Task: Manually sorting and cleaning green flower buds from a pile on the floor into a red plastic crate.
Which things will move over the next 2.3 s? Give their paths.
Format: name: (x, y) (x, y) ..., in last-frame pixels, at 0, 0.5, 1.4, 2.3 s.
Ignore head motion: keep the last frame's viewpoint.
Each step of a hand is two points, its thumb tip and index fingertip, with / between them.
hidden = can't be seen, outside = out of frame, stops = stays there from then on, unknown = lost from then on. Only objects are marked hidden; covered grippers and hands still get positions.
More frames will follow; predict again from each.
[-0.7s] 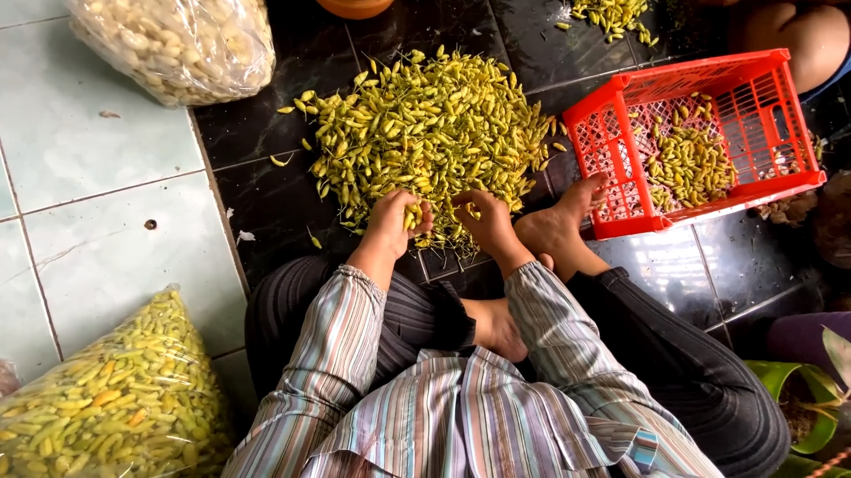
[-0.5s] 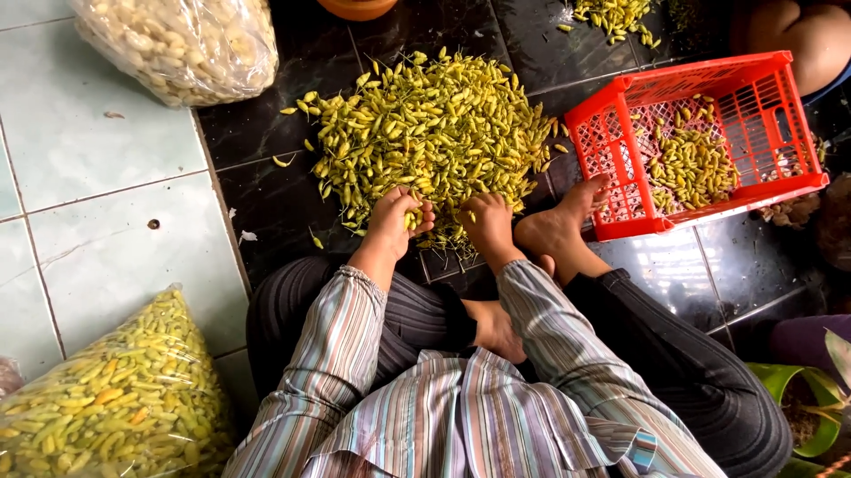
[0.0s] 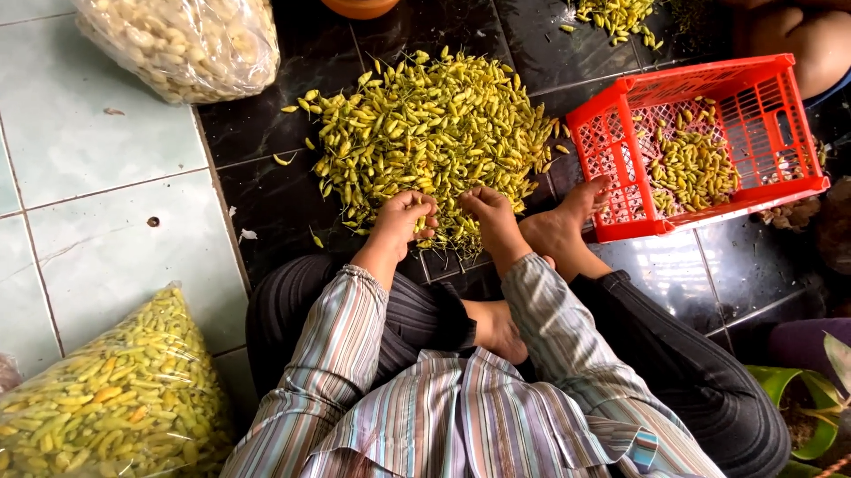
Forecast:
green bud with stem: (464, 198) (446, 211) hidden hidden
green bud with stem: hidden hidden (469, 218) (451, 221)
left hand: (430, 204)/(431, 201) (445, 214)/(439, 216) (432, 199)/(431, 202) (442, 219)/(445, 216)
right hand: (461, 198)/(462, 202) (451, 207)/(454, 210) (461, 231)/(473, 231) (460, 221)/(463, 214)

